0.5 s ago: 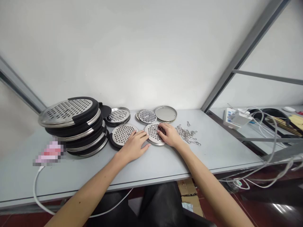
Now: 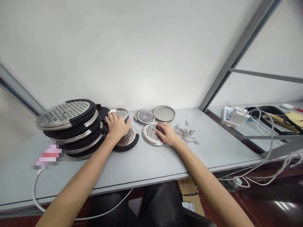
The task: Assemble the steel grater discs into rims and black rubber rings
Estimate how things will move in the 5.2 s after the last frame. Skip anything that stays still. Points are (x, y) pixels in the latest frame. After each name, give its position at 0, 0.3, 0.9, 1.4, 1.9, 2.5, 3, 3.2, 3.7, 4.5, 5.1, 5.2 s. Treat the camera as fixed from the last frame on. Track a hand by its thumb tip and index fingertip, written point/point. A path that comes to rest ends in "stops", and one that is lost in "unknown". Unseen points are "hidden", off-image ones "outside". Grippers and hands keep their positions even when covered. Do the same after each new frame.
perforated grater disc in steel rim: (154, 134) (154, 134) (154, 135) (153, 134) (157, 137) (157, 137) (157, 137) (155, 135) (153, 133) (149, 129) (136, 131) (136, 132)
black rubber ring cover: (102, 113) (102, 113) (103, 108) (116, 105) (147, 124) (152, 132) (140, 123) (133, 128) (128, 133) (129, 133) (125, 136) (126, 137)
left hand: (129, 120)/(117, 116) (124, 116)/(112, 115) (120, 115)/(109, 110) (125, 112)/(128, 101) (145, 137)/(154, 134) (141, 141)/(147, 127) (137, 138)/(142, 133) (131, 140)/(135, 136) (126, 146)/(130, 141) (128, 146)/(131, 139) (129, 147)/(132, 133) (129, 147)/(132, 134)
right hand: (156, 130)/(155, 127) (156, 130)/(155, 127) (156, 131)/(154, 127) (156, 131)/(154, 127) (166, 118)/(157, 121) (161, 125)/(158, 123) (165, 120)/(162, 120) (155, 135)/(155, 128) (154, 146)/(153, 131) (159, 137)/(155, 130) (145, 145)/(139, 140) (144, 145)/(141, 134)

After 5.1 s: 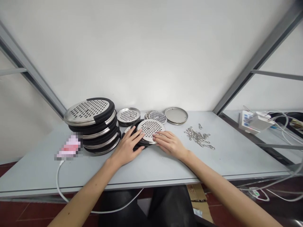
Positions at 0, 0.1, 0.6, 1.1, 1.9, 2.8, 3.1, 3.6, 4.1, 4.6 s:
left hand: (142, 146)/(146, 133) (142, 146)/(146, 133) (142, 145)/(143, 133) (141, 144)/(143, 130) (142, 144)/(140, 126) (143, 147)/(138, 127) (142, 147)/(138, 126) (142, 145)/(139, 128) stops
right hand: (158, 145)/(152, 140) (157, 145)/(154, 134) (159, 144)/(161, 124) (158, 144)/(158, 125) (154, 145)/(156, 124) stops

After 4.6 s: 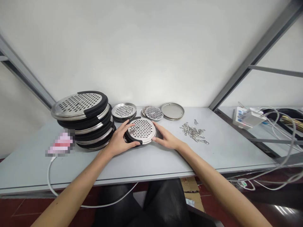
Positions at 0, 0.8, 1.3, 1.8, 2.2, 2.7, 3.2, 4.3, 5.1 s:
perforated grater disc in steel rim: (142, 130) (142, 131) (140, 128) (140, 132) (138, 131) (135, 128) (132, 129) stops
black rubber ring cover: (140, 132) (139, 132) (138, 130) (138, 131) (137, 129) (136, 127) (134, 128) stops
left hand: (138, 142)/(135, 125) (138, 144)/(138, 128) (137, 141)/(139, 131) (133, 145)/(139, 137) (135, 146)/(140, 136) (129, 139)/(136, 135) (134, 145)/(137, 133) (141, 148)/(145, 139) (153, 135)/(156, 130)
right hand: (153, 139)/(152, 120) (151, 144)/(151, 122) (148, 141)/(150, 124) (155, 134)/(152, 121) (150, 139)/(148, 131) (151, 135)/(150, 121) (153, 137)/(149, 126) (154, 134)/(152, 123) (162, 127)/(159, 120)

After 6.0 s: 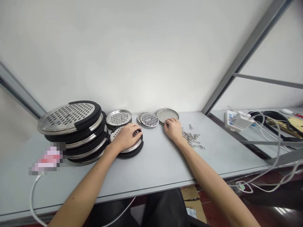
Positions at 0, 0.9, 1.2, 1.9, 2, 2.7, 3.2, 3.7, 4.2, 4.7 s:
plain steel rim plate: (167, 116) (168, 116) (166, 117) (161, 132) (156, 134) (156, 141) stops
right hand: (165, 123)/(164, 121) (166, 123)/(165, 124) (167, 122)/(166, 122) (171, 129)/(170, 127) (167, 137)/(167, 134) (165, 153)/(162, 149) (151, 135)/(150, 127) (149, 137)/(150, 125) (153, 133)/(155, 121) (158, 129)/(157, 118)

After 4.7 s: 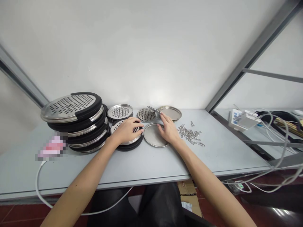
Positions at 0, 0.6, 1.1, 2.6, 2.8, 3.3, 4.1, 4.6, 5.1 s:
perforated steel grater disc: (154, 111) (160, 112) (160, 117) (155, 124) (151, 125) (155, 134) (153, 134) (156, 127) (154, 131)
left hand: (142, 130)/(145, 127) (143, 130)/(146, 126) (142, 130)/(145, 126) (139, 126)/(141, 127) (139, 125)/(141, 127) (141, 127)/(142, 130) (141, 129)/(143, 130) (143, 128)/(145, 121) (144, 129)/(144, 123)
right hand: (158, 124)/(159, 113) (162, 121)/(162, 112) (168, 120)/(164, 120) (165, 124)/(171, 125) (167, 121)/(165, 118) (159, 126)/(155, 128) (155, 147)/(150, 124) (154, 139)/(158, 115) (154, 143)/(155, 119)

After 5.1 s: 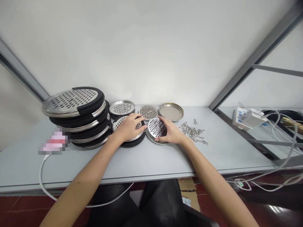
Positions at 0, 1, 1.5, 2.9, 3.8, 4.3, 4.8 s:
perforated steel grater disc: (157, 128) (160, 131) (158, 131) (159, 132) (159, 132) (159, 133) (159, 134)
right hand: (156, 140)/(158, 116) (167, 123)/(163, 122) (167, 126)/(161, 124) (161, 133)/(160, 123) (161, 133)/(161, 124) (161, 132)/(162, 126) (164, 125)/(161, 122)

